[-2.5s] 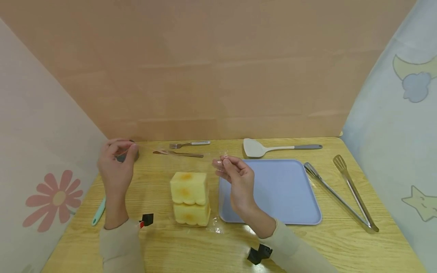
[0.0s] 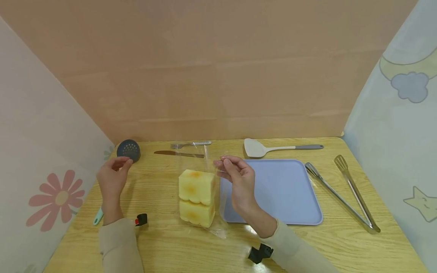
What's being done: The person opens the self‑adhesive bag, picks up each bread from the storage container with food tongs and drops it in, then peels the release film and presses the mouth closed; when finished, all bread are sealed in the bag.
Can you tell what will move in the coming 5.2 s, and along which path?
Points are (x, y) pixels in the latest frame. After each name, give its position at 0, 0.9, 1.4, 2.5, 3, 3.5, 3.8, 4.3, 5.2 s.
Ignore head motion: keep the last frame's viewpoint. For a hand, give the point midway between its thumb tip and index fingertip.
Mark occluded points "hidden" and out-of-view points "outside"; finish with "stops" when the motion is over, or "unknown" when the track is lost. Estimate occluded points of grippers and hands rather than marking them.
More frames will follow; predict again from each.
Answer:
clear plastic bag of bread: (198, 191) (198, 191) (198, 191) (199, 192) (200, 193) (201, 195) (202, 195) stops
left hand: (130, 161) (178, 157) (177, 157) (175, 159) (177, 157) (176, 164) (175, 166) (174, 170) (180, 172)
right hand: (225, 160) (225, 160) (227, 158) (234, 160) (234, 160) (236, 160) (235, 160) (238, 170) (238, 173)

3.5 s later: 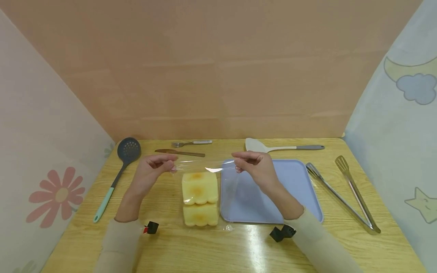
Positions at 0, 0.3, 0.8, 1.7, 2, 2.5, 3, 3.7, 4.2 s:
left hand: (177, 162) (177, 165) (176, 168) (181, 170) (180, 169) (181, 164) (182, 172) (175, 166) (169, 163)
right hand: (237, 159) (237, 159) (239, 168) (240, 172) (239, 171) (237, 168) (235, 170) (236, 168) (236, 165)

